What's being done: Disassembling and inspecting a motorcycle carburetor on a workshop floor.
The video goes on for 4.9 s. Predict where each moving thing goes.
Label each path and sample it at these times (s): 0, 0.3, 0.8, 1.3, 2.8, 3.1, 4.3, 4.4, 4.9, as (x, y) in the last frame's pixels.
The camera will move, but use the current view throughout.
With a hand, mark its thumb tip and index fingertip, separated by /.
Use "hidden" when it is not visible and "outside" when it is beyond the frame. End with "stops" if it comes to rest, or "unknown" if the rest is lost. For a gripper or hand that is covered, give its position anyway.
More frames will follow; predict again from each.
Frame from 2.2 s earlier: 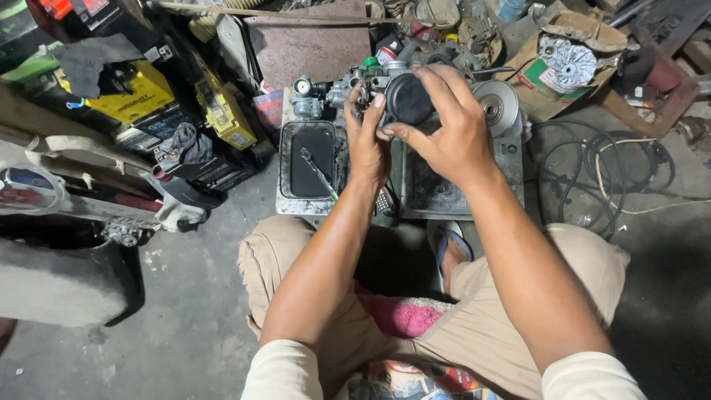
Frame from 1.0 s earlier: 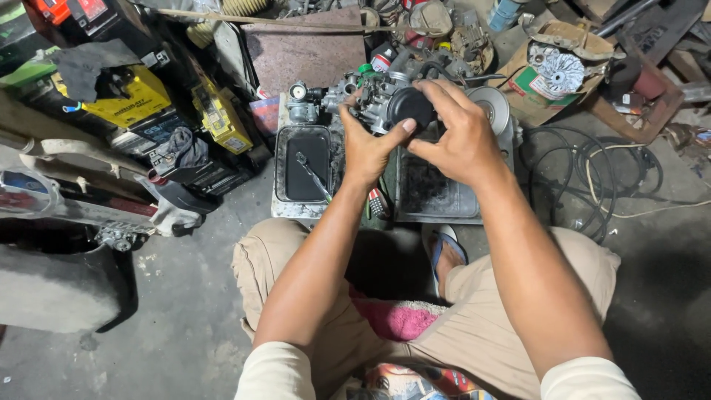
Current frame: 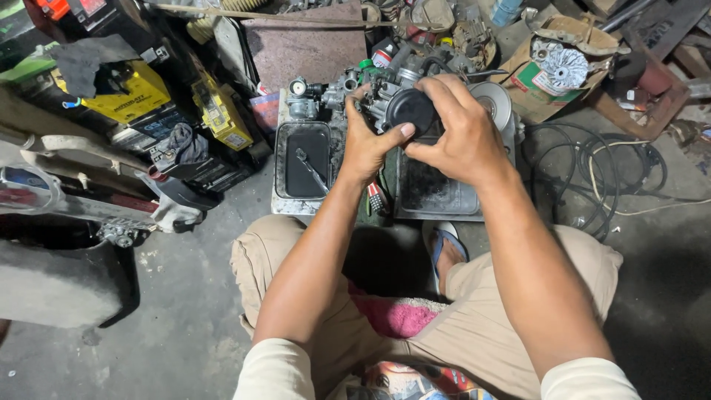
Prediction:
left hand: (406, 131)/(369, 86) (402, 121)/(369, 94) (397, 111)/(361, 91) (399, 114)/(363, 92) (399, 125)/(360, 87) (403, 128)/(362, 89) (408, 123)/(362, 89) (408, 124)/(363, 89) (400, 120)/(360, 91)
right hand: (411, 140)/(420, 85) (417, 136)/(424, 72) (454, 157)/(462, 150) (438, 160)/(449, 170) (443, 108)/(447, 88) (443, 115)/(438, 99) (439, 108)/(430, 103) (439, 108)/(431, 104) (428, 120)/(433, 78)

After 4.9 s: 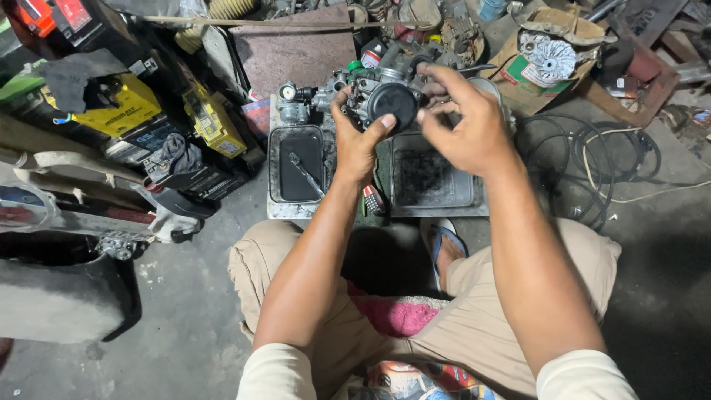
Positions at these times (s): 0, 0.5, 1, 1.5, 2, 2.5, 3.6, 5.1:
carburetor with black round cap: (383, 100) (392, 105) (398, 110) (394, 121) (381, 105) (369, 95) (373, 97) (357, 92)
left hand: (391, 116)/(350, 88) (410, 122)/(360, 89) (403, 115)/(348, 71) (407, 141)/(375, 100) (385, 110)/(367, 98) (377, 96)/(348, 95) (379, 96)/(343, 84) (381, 100)/(319, 85)
right hand: (419, 115)/(421, 72) (396, 133)/(402, 83) (395, 139)/(409, 94) (401, 155)/(397, 103) (417, 123)/(428, 65) (425, 189)/(439, 179) (412, 185)/(418, 181) (395, 121)/(393, 111)

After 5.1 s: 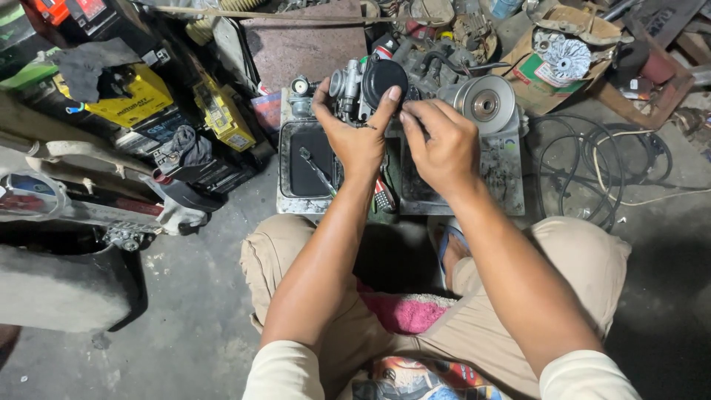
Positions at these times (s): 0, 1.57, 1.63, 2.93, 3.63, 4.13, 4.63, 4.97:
carburetor with black round cap: (370, 88) (321, 91) (321, 91) (295, 128) stops
left hand: (394, 96)/(331, 81) (335, 91)/(288, 81) (334, 93)/(287, 82) (314, 133)/(260, 116) (322, 141)/(268, 118) (332, 139)/(268, 117) stops
right hand: (409, 117)/(407, 107) (390, 178)/(389, 176) (387, 182)/(385, 178) (394, 109)/(405, 90) (405, 119)/(398, 87) (411, 101)/(420, 110) (419, 102)/(420, 90) (415, 106)/(421, 94)

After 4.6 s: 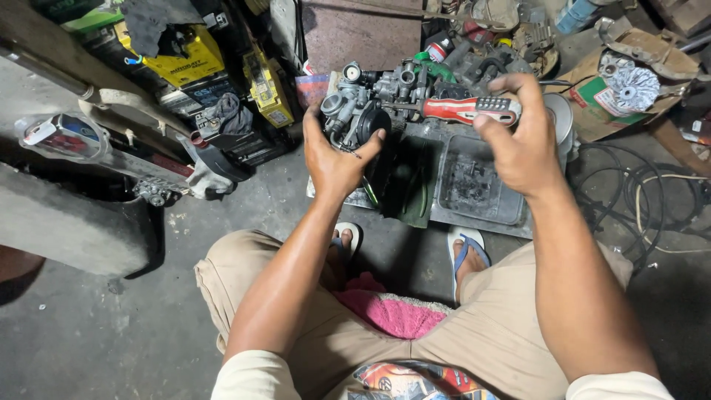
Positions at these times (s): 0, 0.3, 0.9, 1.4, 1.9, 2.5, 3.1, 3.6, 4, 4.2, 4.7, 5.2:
carburetor with black round cap: (354, 118) (354, 118) (349, 116) (347, 115) (343, 115) (345, 115) (345, 116) (345, 115) (347, 115) (341, 112) (335, 107) (335, 107)
stars-and-stripes handle screwdriver: (458, 109) (459, 113) (449, 112) (448, 115) (446, 113) (446, 114) (448, 114) (445, 116) (443, 118) (448, 113) (441, 137) (437, 138)
left hand: (383, 134)/(322, 103) (385, 135)/(323, 100) (381, 132)/(318, 96) (378, 132)/(316, 97) (375, 131)/(309, 96) (376, 131)/(311, 96) (379, 132)/(313, 96) (379, 131)/(313, 95) (379, 134)/(315, 98) (375, 127)/(308, 92) (352, 115)/(305, 95) (352, 115)/(304, 94)
right hand: (485, 112)/(487, 99) (480, 115)/(487, 103) (484, 104)/(479, 103) (479, 104)/(474, 124) (462, 118)/(474, 111) (470, 120)/(474, 110) (476, 118)/(478, 108) (474, 109)/(471, 126) (460, 117)/(470, 116) (459, 123)/(473, 107) (457, 149)/(468, 124) (451, 150)/(463, 127)

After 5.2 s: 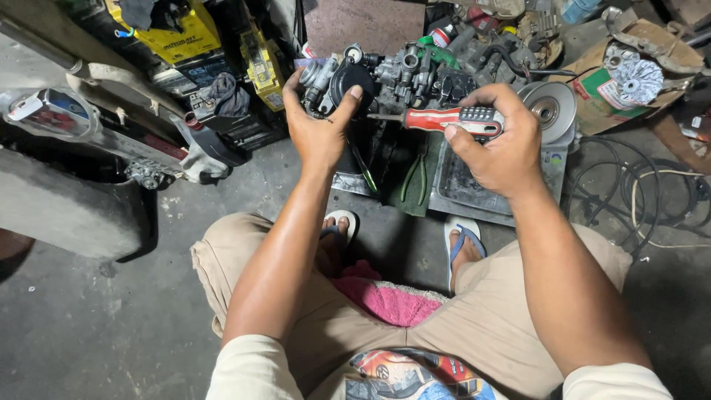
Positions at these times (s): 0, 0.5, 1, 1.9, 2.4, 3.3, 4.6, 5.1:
carburetor with black round cap: (336, 86) (336, 88) (339, 90) (335, 89) (337, 90) (324, 87) (346, 84) (378, 81)
stars-and-stripes handle screwdriver: (440, 119) (432, 132) (438, 120) (440, 120) (441, 123) (441, 117) (474, 130) hidden
left hand: (354, 94)/(304, 71) (354, 94)/(304, 73) (364, 100)/(304, 67) (362, 101)/(301, 68) (364, 104)/(301, 67) (361, 95)/(288, 64) (358, 87)/(318, 70) (388, 86)/(352, 69)
right hand: (455, 132)/(467, 108) (444, 152)/(448, 123) (451, 126)/(472, 110) (459, 130)/(465, 110) (465, 110)/(467, 122) (442, 128)/(450, 113) (472, 137)/(491, 137) (416, 180)/(410, 167)

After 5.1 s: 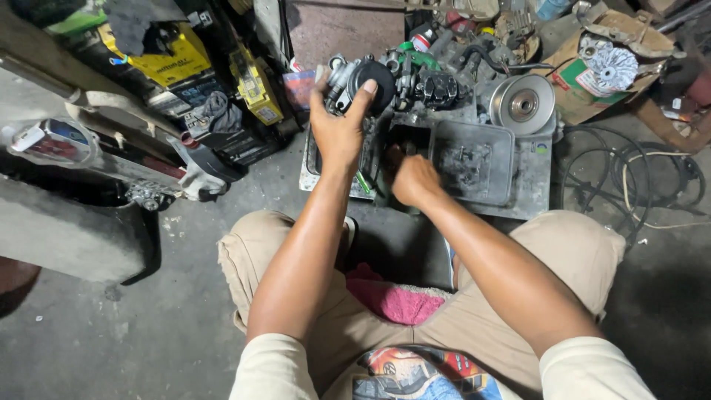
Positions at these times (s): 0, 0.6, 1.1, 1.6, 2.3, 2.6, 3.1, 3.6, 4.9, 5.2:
carburetor with black round cap: (359, 86) (373, 89) (419, 88) (418, 91) (397, 87) (387, 85) (389, 82) (401, 77) (389, 77) (371, 69)
left hand: (368, 89)/(333, 76) (359, 77)/(347, 82) (402, 77)/(403, 77) (388, 75)/(417, 78) (341, 54)/(402, 73) (326, 48)/(395, 66) (322, 50)/(396, 62) (345, 77)/(405, 68) (381, 63)/(377, 73) (368, 48)/(350, 73)
right hand: (405, 180)/(399, 167) (407, 181)/(411, 177) (426, 159)/(430, 151) (465, 168)/(465, 166) (460, 150)/(464, 139) (469, 88)/(471, 77) (460, 85)/(462, 74) (447, 87)/(448, 72) (440, 72)/(442, 63) (423, 83)/(430, 78)

